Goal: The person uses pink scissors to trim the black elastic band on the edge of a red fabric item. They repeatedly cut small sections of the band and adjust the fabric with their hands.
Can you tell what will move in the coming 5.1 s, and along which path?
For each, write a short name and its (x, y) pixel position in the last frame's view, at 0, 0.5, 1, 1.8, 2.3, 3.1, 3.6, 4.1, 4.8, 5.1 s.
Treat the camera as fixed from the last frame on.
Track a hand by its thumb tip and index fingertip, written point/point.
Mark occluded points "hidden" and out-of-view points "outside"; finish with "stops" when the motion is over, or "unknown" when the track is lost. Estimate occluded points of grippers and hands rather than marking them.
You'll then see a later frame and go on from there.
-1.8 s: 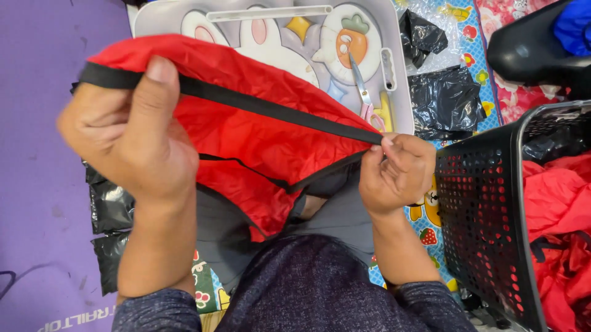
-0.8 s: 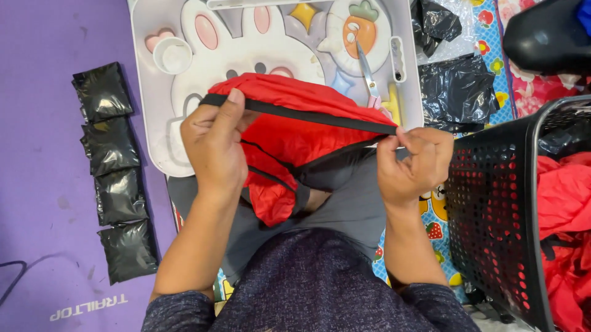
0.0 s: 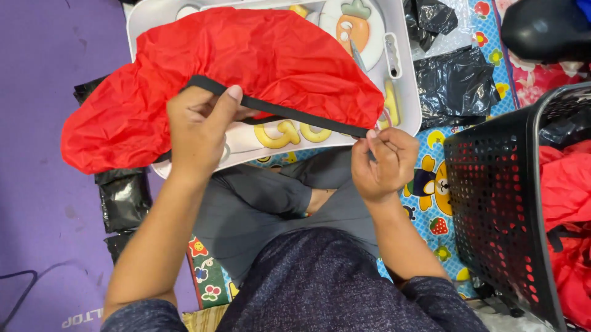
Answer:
red fabric cover with black elastic band: (235, 78) (228, 81) (228, 91) (232, 90) (225, 103) (232, 106) (231, 109) (230, 108) (232, 113) (250, 106)
left hand: (240, 90)/(239, 109) (281, 131)/(269, 111) (310, 135)/(304, 128) (233, 129)/(237, 131) (251, 139)/(253, 138) (234, 137)/(239, 138) (241, 148)/(245, 147) (228, 150)/(234, 151) (239, 153)/(252, 154) (159, 149)/(164, 140)
right hand: (372, 127)/(370, 130) (362, 130)/(364, 130) (348, 144)/(337, 142) (379, 125)/(372, 130) (331, 132)/(330, 144) (368, 120)/(357, 131) (322, 141)/(319, 147) (332, 139)/(330, 146) (327, 139)/(325, 135) (371, 132)/(367, 132)

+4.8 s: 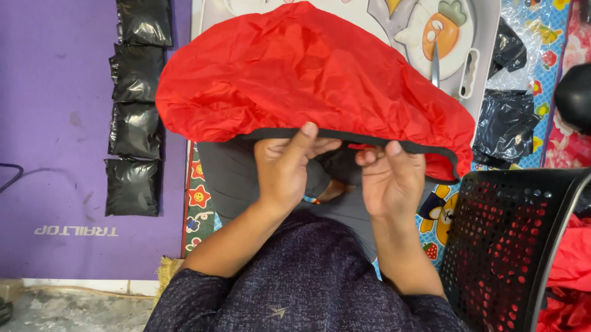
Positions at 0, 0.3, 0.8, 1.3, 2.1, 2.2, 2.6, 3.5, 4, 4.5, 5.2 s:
red fabric cover with black elastic band: (309, 83) (340, 83) (338, 88) (344, 98) (345, 118) (347, 117) (367, 129) (361, 121) (368, 117) (367, 116) (358, 117)
left hand: (305, 129)/(317, 134) (228, 97)/(235, 89) (218, 103)/(257, 77) (207, 110)/(240, 87) (391, 165)/(366, 161) (386, 176)/(371, 150) (383, 181)/(387, 158) (269, 107)/(274, 120) (363, 147)/(333, 107) (370, 141)/(347, 109) (380, 150)/(360, 122)
right hand: (396, 144)/(396, 139) (448, 152)/(444, 151) (397, 174)/(381, 178) (415, 140)/(410, 140) (376, 151)/(386, 148) (381, 165)/(388, 145) (438, 138)/(437, 140) (468, 157)/(461, 167) (426, 158)/(421, 171) (413, 165)/(415, 160) (385, 145)/(390, 147)

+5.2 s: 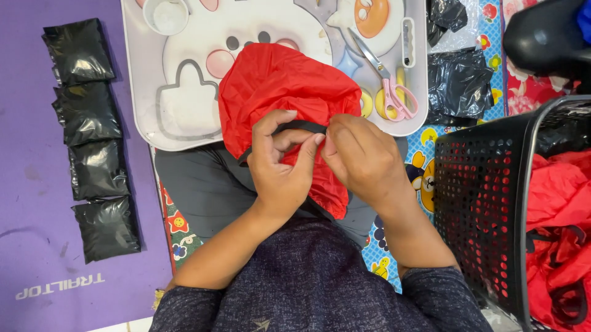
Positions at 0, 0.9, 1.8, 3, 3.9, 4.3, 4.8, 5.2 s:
red fabric cover with black elastic band: (290, 106) (285, 106) (286, 103) (277, 99) (273, 99) stops
pink-handled scissors: (381, 69) (381, 69) (379, 68) (379, 148) (368, 147) (372, 143) (369, 149) (368, 146)
left hand: (319, 133)/(291, 111) (316, 130)/(314, 118) (301, 108)/(295, 97) (297, 118)/(284, 100) (295, 122)/(284, 104) stops
right hand: (323, 128)/(329, 128) (328, 123)/(327, 124) (387, 108)/(399, 101) (380, 179)/(391, 168) (383, 174)/(393, 158) (390, 169)/(396, 158) (385, 176)/(395, 158) (385, 174)/(397, 157)

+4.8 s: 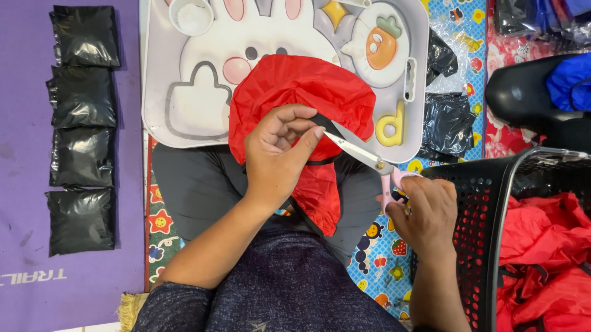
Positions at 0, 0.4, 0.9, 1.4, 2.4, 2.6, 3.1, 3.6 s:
pink-handled scissors: (381, 166) (381, 163) (395, 165) (380, 164) stops

